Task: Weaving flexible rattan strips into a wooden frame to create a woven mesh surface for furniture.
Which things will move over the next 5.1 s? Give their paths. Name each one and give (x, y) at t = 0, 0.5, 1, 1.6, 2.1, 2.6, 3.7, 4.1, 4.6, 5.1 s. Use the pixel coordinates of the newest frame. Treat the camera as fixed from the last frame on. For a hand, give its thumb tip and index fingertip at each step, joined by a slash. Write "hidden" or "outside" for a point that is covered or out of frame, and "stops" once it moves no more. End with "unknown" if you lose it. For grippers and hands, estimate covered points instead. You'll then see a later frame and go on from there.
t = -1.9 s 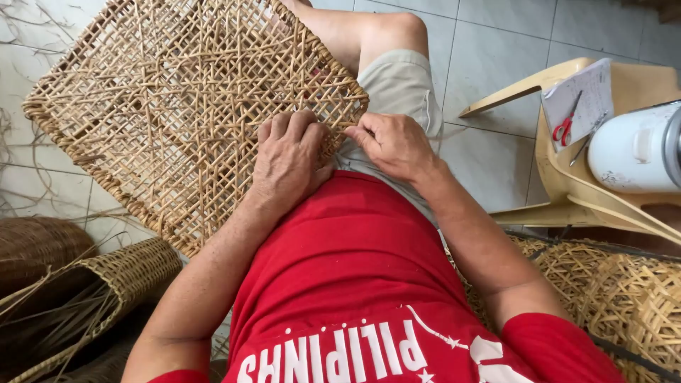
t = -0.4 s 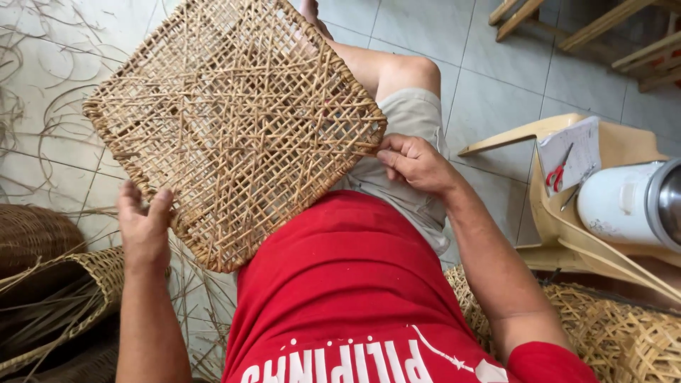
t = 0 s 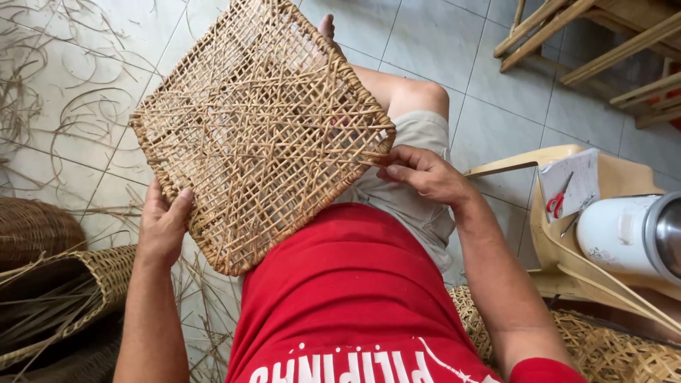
rectangular woven rattan frame: (263, 128) (259, 126) (267, 123) (273, 120) (272, 122) (271, 119) (251, 127) (281, 86) (277, 114) (299, 129)
long thin rattan strip: (377, 163) (370, 168) (375, 164) (371, 168) (382, 156) (472, 178) (444, 162) (435, 130) (416, 59) (416, 59)
left hand: (178, 197)/(162, 175) (349, 218)/(348, 157) (350, 181)/(356, 163) (346, 179)/(349, 155) (348, 175)/(354, 153) (341, 176)/(349, 152) (213, 165)/(154, 133) (162, 153)/(190, 148) (77, 159)/(169, 93) (208, 203)/(221, 179)
right hand: (390, 168)/(379, 165) (384, 173)/(373, 171) (387, 170)/(380, 171) (378, 181)/(373, 180) (387, 156)/(383, 163) (358, 137)/(362, 147) (359, 145)/(349, 131) (400, 115)/(392, 101) (397, 180)/(380, 158) (408, 194)/(390, 179)

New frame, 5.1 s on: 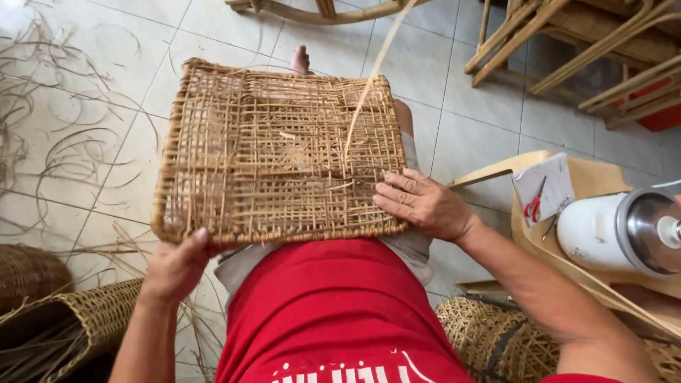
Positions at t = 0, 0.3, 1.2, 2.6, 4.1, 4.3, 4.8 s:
rectangular woven rattan frame: (285, 154) (298, 147) (287, 137) (278, 139) stops
long thin rattan strip: (372, 77) (372, 77) (215, 169) (209, 175) (377, 125) (419, 151) (502, 189)
left hand: (200, 230)/(212, 205) (248, 246)/(253, 248) (318, 189)/(286, 187) (311, 204)/(278, 209) unknown
right hand: (392, 210)/(374, 197) (396, 209)/(374, 199) (409, 215)/(374, 201) (390, 201)/(387, 181) (421, 180)/(414, 182) (432, 178)/(421, 181) (634, 167)/(627, 160)

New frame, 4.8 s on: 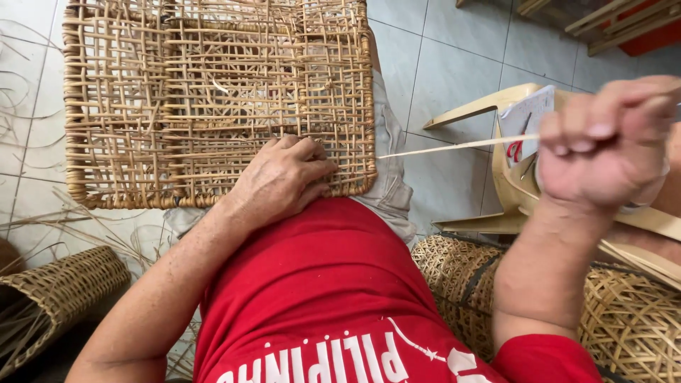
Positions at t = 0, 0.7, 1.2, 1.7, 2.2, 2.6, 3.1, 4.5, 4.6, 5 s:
long thin rattan strip: (490, 141) (434, 162) (440, 161) (452, 180) (489, 180) (473, 196) (456, 206) (469, 188) (472, 189) (478, 190)
left hand: (325, 186)/(333, 168) (324, 180)/(331, 166) (359, 164)/(363, 139) (385, 162)/(389, 167) (376, 150)/(376, 158) (345, 156)/(347, 153) (331, 169)/(324, 162) (333, 169)/(328, 159) (334, 165)/(331, 156) (348, 146)/(357, 132)
right hand: (648, 112)/(642, 102) (459, 162)/(451, 155) (452, 165)/(450, 172) (481, 177)/(436, 170) (398, 156)/(394, 141) (396, 151)/(393, 150) (394, 157)/(395, 159) (377, 160)/(379, 161) (378, 159)/(382, 159) (379, 161)/(385, 163)

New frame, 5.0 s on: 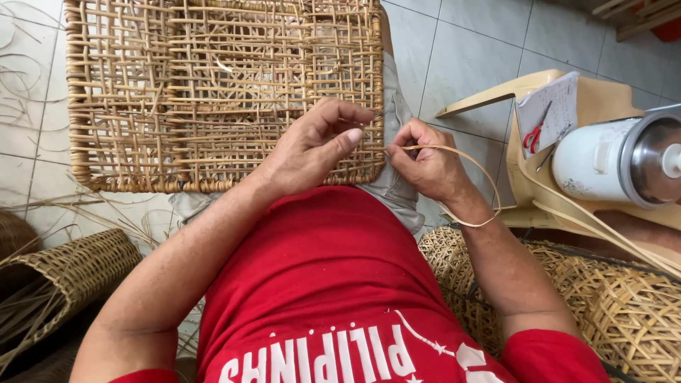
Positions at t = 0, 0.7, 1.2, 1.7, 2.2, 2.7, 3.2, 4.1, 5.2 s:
long thin rattan strip: (492, 183) (492, 182) (492, 179) (469, 184) (469, 184) (300, 135) (194, 125) (163, 151) (108, 156)
left hand: (355, 135)/(366, 120) (389, 146)/(381, 105) (369, 138)/(363, 116) (340, 130)/(340, 112) (345, 151)/(331, 149) (197, 112)/(185, 122) (27, 125)/(30, 139) (328, 185)/(321, 177) (302, 154)/(287, 159)
right hand: (387, 151)/(395, 153) (385, 148)/(397, 153) (380, 149)/(391, 153) (374, 153)/(379, 155) (373, 154)/(377, 153) (382, 162)/(383, 153) (395, 150)/(386, 123) (380, 142)/(371, 132) (385, 146)/(378, 150)

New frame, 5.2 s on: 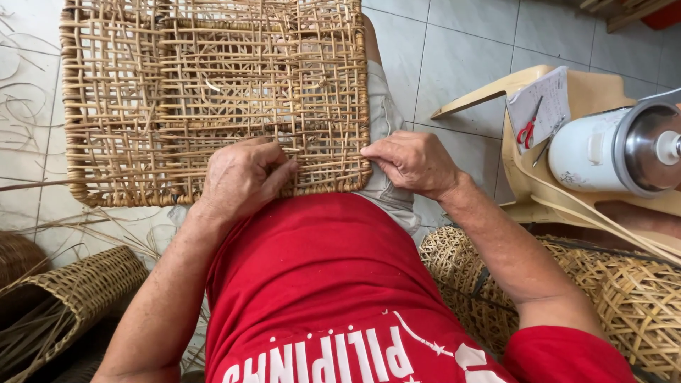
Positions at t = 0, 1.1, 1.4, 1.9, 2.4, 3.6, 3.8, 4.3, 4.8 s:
rectangular woven rattan frame: (214, 89) (204, 90) (200, 93) (214, 89) (203, 92) (201, 100) (207, 97) stops
long thin rattan strip: (106, 179) (69, 197) (348, 200) (280, 204) (208, 208) (379, 193) (387, 192) (394, 201) (390, 212)
left hand: (294, 166)/(280, 172) (14, 202)/(19, 198) (257, 178)/(259, 171) unknown
right hand: (374, 154)/(367, 158) (271, 191)/(238, 164) (314, 184)/(284, 155) (357, 151)/(330, 144) (292, 184)/(290, 183) (308, 179)/(317, 171) (323, 167)/(336, 181) (324, 170)/(335, 186) (322, 167)/(329, 177)

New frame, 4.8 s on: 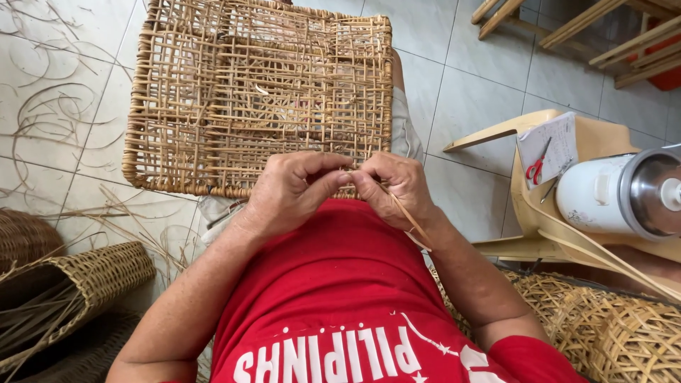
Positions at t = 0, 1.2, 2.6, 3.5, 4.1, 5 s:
long thin rattan strip: (412, 220) (389, 223) (428, 172) (405, 191) (387, 197) (386, 209)
left hand: (346, 177)/(348, 165) (320, 185)/(321, 178) (328, 169)/(322, 172) (296, 167)/(290, 165) (298, 165)/(292, 171) (270, 182)/(271, 174)
right hand: (352, 173)/(357, 183) (357, 184)/(358, 191) (366, 169)/(356, 174) (348, 176)/(339, 170) (322, 178)/(311, 167) (336, 181)/(335, 180)

